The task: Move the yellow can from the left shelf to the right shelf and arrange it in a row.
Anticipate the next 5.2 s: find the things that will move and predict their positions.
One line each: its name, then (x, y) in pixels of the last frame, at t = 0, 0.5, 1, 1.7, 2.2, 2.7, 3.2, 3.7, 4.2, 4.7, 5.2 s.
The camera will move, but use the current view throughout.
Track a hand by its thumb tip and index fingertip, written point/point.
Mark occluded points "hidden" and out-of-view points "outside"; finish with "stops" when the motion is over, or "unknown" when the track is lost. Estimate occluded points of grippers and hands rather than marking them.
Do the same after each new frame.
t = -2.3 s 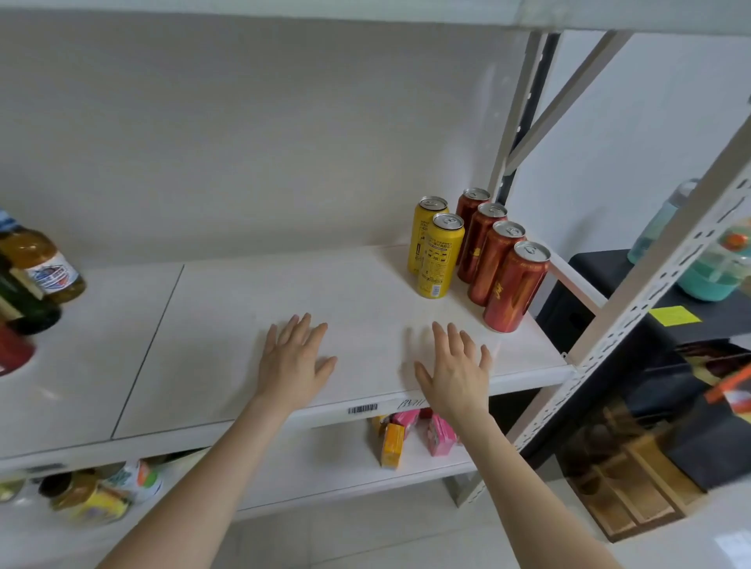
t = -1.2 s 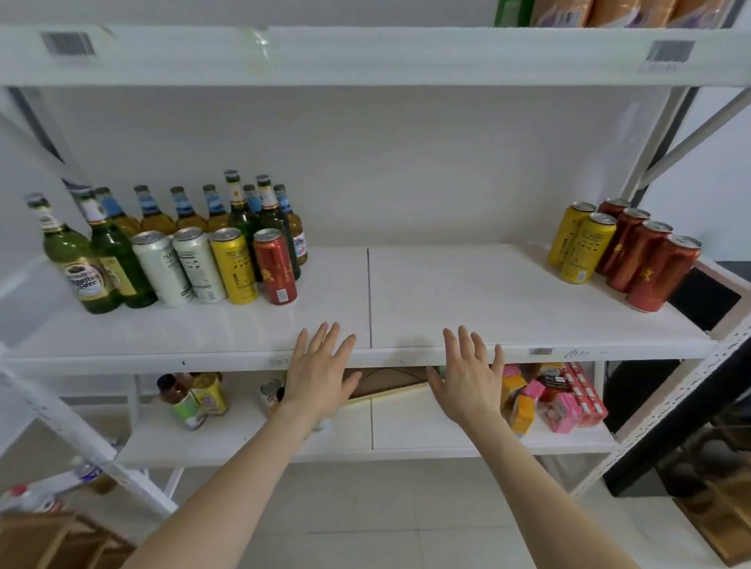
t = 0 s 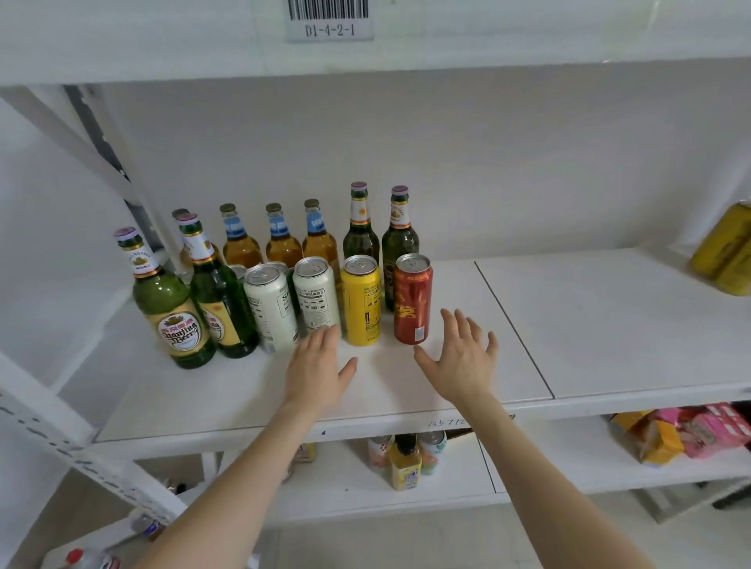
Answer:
yellow can: (361, 300) (363, 299) (369, 304) (348, 361) (370, 390) (511, 412) (716, 412) outside outside outside outside
red can: (412, 299) (413, 300) (417, 304) (425, 355) (461, 395) (598, 416) outside outside outside outside outside
left hand: (354, 357)/(336, 327) (375, 333)/(354, 319) (389, 327)/(362, 306) (369, 374)/(351, 352) (391, 404)/(373, 378) (533, 428)/(495, 390) (739, 431)/(666, 386) outside outside outside outside
right hand: (417, 343)/(447, 310) (406, 306)/(418, 288) (408, 313)/(413, 293) (416, 340)/(423, 333) (448, 379)/(454, 368) (595, 400)/(587, 385) outside outside outside outside outside

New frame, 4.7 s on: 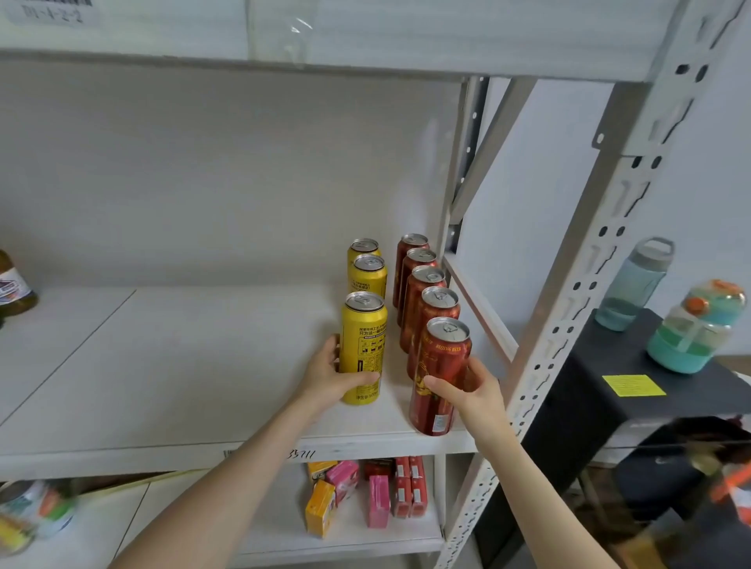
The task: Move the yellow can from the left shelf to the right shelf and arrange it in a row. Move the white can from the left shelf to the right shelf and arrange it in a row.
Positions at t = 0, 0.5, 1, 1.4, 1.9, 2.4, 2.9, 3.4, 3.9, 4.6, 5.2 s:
yellow can: (363, 347) (370, 332) (369, 322) stops
left hand: (379, 377)/(359, 342) (383, 362)/(364, 330) (379, 352)/(358, 321) (379, 351)/(358, 319) (373, 356)/(349, 326) (330, 394)/(313, 370) (264, 487)/(248, 431) outside/(96, 491) outside outside outside
right hand: (422, 382)/(439, 360) (429, 380)/(438, 355) (424, 381)/(438, 352) (424, 379)/(443, 350) (424, 378)/(449, 349) (434, 393)/(474, 362) (398, 480)/(438, 418) (214, 546)/(263, 463) (13, 539)/(84, 461) outside outside

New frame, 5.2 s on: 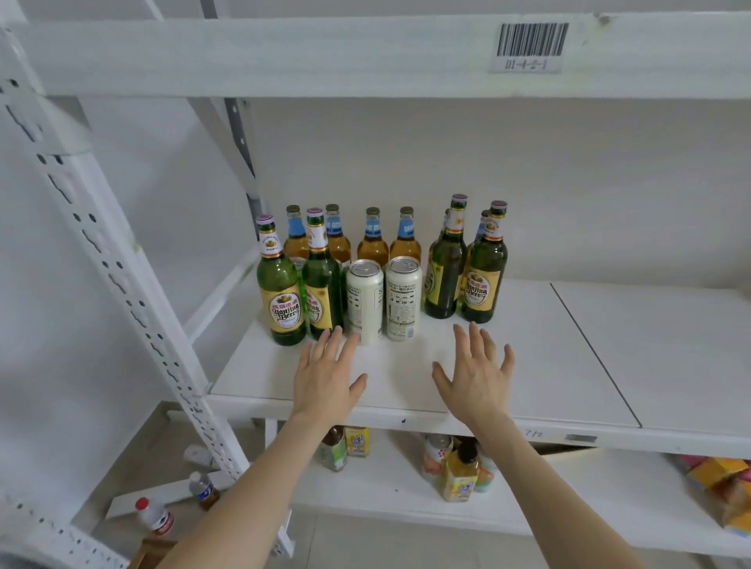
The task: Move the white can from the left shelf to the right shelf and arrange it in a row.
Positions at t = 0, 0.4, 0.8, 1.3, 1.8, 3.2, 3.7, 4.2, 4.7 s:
white can: (365, 302) (365, 302) (365, 301) (372, 311) (353, 337) (593, 441) (719, 394) outside outside
white can: (402, 298) (402, 298) (403, 297) (410, 302) (418, 334) (727, 470) outside outside outside
left hand: (366, 369)/(352, 328) (371, 344)/(345, 309) (376, 330)/(352, 304) (387, 343)/(363, 306) (375, 364)/(358, 337) (626, 478)/(575, 430) (741, 433)/(698, 392) outside outside
right hand: (435, 359)/(459, 326) (413, 325)/(433, 298) (397, 300)/(411, 286) (399, 308)/(409, 284) (410, 324)/(416, 314) (672, 424)/(666, 418) outside outside outside

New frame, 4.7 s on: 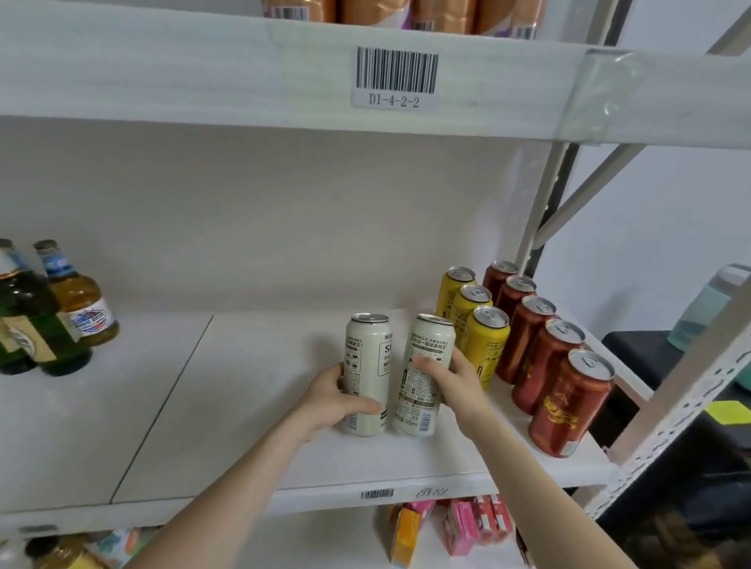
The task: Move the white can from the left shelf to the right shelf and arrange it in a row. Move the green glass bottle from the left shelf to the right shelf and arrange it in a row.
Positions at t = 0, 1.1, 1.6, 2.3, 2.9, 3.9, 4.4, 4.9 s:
white can: (366, 374) (352, 318) (351, 320) (410, 350) (412, 334) stops
white can: (424, 374) (402, 308) (400, 301) stops
left hand: (381, 412)/(369, 377) (366, 347)/(353, 319) (349, 367)/(342, 338) (400, 399)/(398, 363) (401, 380)/(396, 352) (353, 391)/(347, 366) (306, 499)/(300, 451) outside/(165, 500)
right hand: (412, 360)/(418, 349) (388, 307)/(401, 291) (402, 331)/(422, 326) (408, 353)/(417, 333) (410, 336)/(420, 318) (410, 371)/(425, 353) (382, 486)/(402, 433) (278, 550)/(314, 479)

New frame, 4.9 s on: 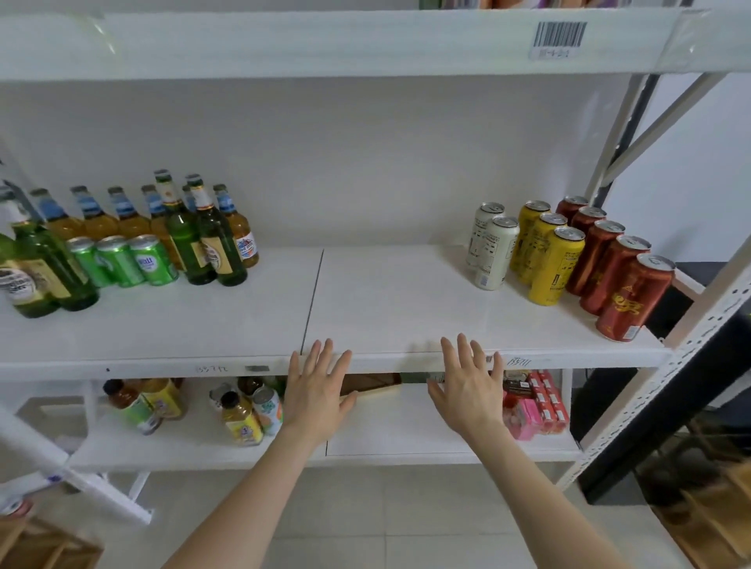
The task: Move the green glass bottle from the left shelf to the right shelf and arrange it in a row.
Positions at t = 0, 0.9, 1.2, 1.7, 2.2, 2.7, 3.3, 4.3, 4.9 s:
green glass beer bottle: (14, 276) (14, 276) (14, 276) (14, 276) (14, 276) (31, 271) (15, 280) outside (28, 366)
green glass beer bottle: (49, 262) (49, 262) (49, 262) (49, 262) (49, 262) (42, 259) (37, 266) outside (109, 382)
left hand: (357, 386)/(347, 346) (176, 359)/(175, 320) (80, 356)/(85, 319) outside (7, 301)/outside (33, 293)/(39, 276) (22, 306)/(28, 286) outside (19, 397)/(62, 370)
right hand: (428, 374)/(446, 336) (225, 354)/(251, 320) (140, 344)/(173, 312) (37, 328)/(73, 296) (47, 286)/(84, 262) (32, 263)/(60, 244) (31, 272)/(58, 250) outside/(15, 333) (116, 349)/(148, 346)

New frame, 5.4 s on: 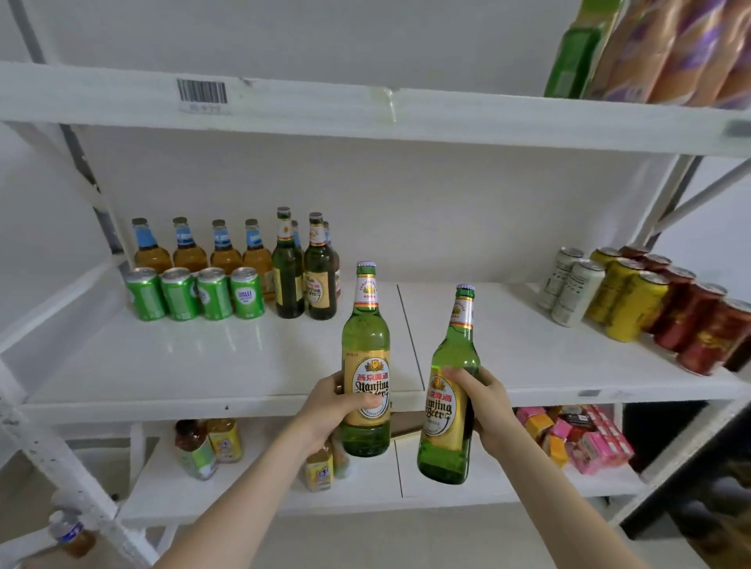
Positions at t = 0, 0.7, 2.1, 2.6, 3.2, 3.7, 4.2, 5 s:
green glass beer bottle: (366, 374) (550, 357) (493, 278) (490, 279) (498, 286) (545, 301) (545, 292) (537, 282)
green glass beer bottle: (451, 398) (630, 364) (535, 264) (530, 265) (540, 254) stops
left hand: (387, 402)/(374, 381) (580, 376)/(543, 361) (509, 299)/(488, 285) (504, 305)/(491, 286) (498, 325)/(486, 305) (534, 344)/(522, 323) (535, 334)/(527, 313) (526, 323)/(520, 305)
right hand: (442, 372)/(448, 369) (609, 344)/(606, 342) (522, 265)/(525, 254) (520, 274)/(525, 265) (523, 294)/(521, 287) (555, 305)/(548, 291) (556, 295)/(548, 284) (541, 286)/(544, 274)

